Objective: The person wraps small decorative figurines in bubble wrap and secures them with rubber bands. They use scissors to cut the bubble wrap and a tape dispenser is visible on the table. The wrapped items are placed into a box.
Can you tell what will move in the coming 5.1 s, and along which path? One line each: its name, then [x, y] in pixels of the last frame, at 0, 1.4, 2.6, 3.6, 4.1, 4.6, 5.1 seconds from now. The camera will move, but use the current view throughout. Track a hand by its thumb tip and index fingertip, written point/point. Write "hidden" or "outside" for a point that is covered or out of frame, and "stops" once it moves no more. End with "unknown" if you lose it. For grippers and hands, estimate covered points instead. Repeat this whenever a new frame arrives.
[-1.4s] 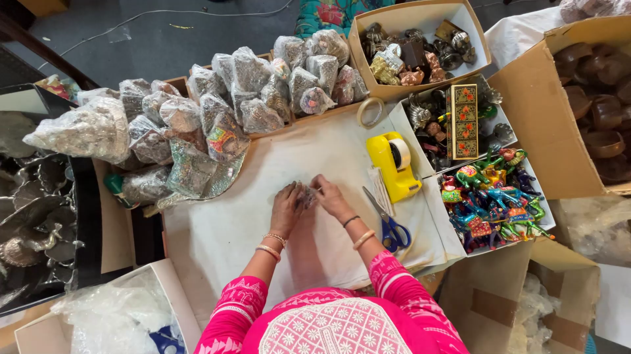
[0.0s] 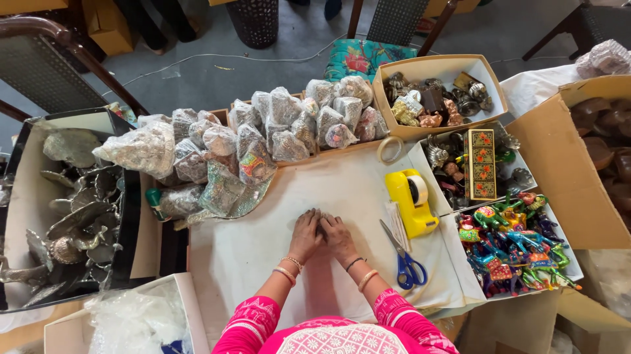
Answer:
left hand: [320, 229]/[318, 210] [317, 242]/[317, 234] [315, 237]/[316, 226] [314, 233]/[314, 213] [314, 235]/[318, 222] [317, 231]/[320, 217] [317, 229]/[319, 220]
right hand: [323, 232]/[319, 218] [322, 231]/[319, 221] [322, 229]/[320, 220] [320, 226]/[321, 219] [325, 225]/[323, 216] [338, 223]/[337, 219] [328, 233]/[325, 225]

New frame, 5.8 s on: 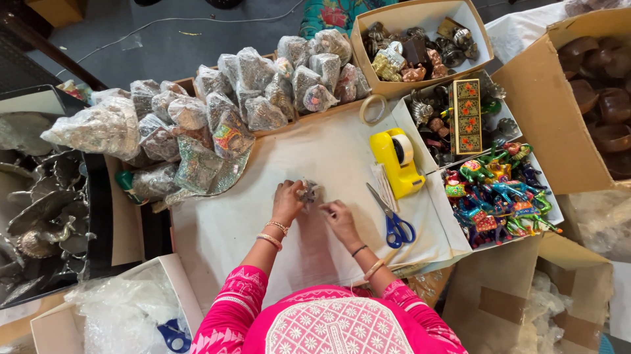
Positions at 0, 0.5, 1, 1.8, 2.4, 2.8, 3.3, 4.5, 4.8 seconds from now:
right hand: [322, 212]/[320, 207] [306, 209]/[311, 202] [309, 207]/[309, 200] [308, 206]/[309, 199] [309, 207]/[309, 198] [309, 200]/[309, 198] [313, 200]/[312, 197] [316, 202]/[313, 189] [314, 199]/[314, 190]

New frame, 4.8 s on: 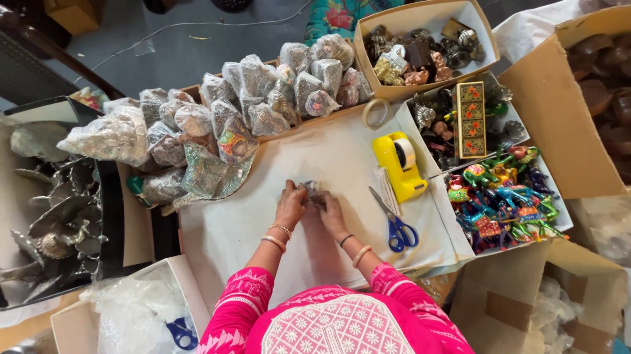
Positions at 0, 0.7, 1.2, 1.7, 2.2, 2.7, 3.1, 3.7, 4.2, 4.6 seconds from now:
right hand: [317, 204]/[317, 195] [418, 193]/[416, 189] [418, 178]/[421, 177] [427, 179]/[428, 178] [419, 189]/[423, 191] [412, 207]/[414, 208] [334, 217]/[338, 213] [318, 205]/[314, 196] [322, 203]/[318, 195] [319, 211]/[313, 204]

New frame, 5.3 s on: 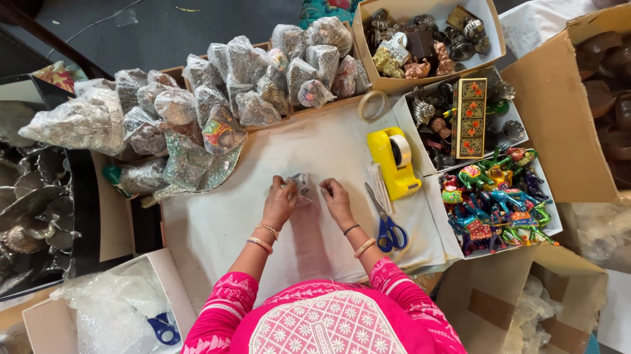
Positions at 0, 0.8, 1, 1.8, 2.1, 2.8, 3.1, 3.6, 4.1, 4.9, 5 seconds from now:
right hand: [322, 188]/[323, 185] [304, 196]/[302, 190] [303, 196]/[301, 190] [305, 181]/[300, 178] [305, 186]/[304, 183] [304, 182]/[301, 181] [302, 182]/[300, 177] [310, 183]/[303, 175] [306, 179]/[303, 171] [307, 181]/[308, 172] [309, 180]/[313, 171]

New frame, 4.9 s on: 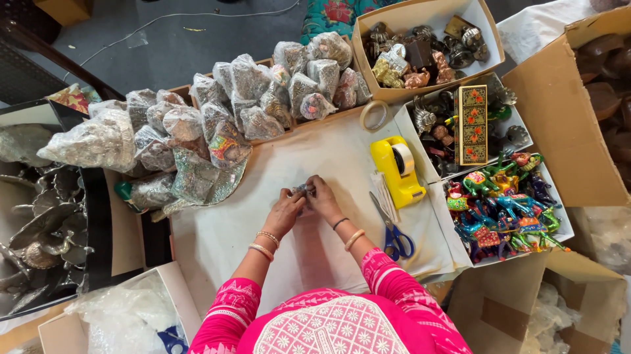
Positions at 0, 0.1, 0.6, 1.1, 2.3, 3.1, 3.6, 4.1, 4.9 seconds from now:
right hand: [309, 192]/[310, 183] [312, 191]/[315, 182] [421, 190]/[422, 185] [417, 186]/[420, 185] [419, 200]/[422, 198] [414, 205]/[416, 203] [342, 209]/[345, 205] [307, 192]/[306, 188] [308, 191]/[305, 188]

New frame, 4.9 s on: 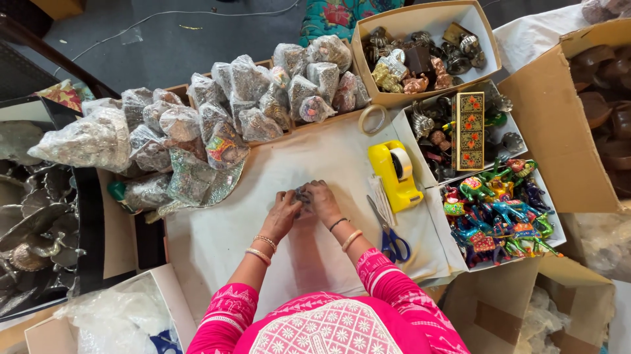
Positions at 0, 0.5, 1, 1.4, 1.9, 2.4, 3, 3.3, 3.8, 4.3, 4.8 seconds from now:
small bubble-wrapped figurine: [304, 199] [302, 198] [303, 198] [299, 201] [299, 201] [302, 195] [299, 203] [276, 198] [220, 171] [183, 143] [184, 143]
left hand: [294, 211]/[299, 207] [294, 212]/[299, 207] [296, 211]/[300, 205] [286, 204]/[291, 196] [288, 206]/[288, 200] [297, 207]/[294, 193] [296, 204]/[295, 199] [274, 200]/[271, 191] [217, 176]/[210, 168] [193, 147]/[175, 148] [191, 147]/[171, 148]
right hand: [306, 193]/[303, 190] [308, 197]/[305, 192] [313, 201]/[311, 196] [305, 213]/[305, 202] [303, 222]/[297, 205] [316, 191]/[308, 187] [322, 191]/[311, 188] [321, 209]/[320, 193] stops

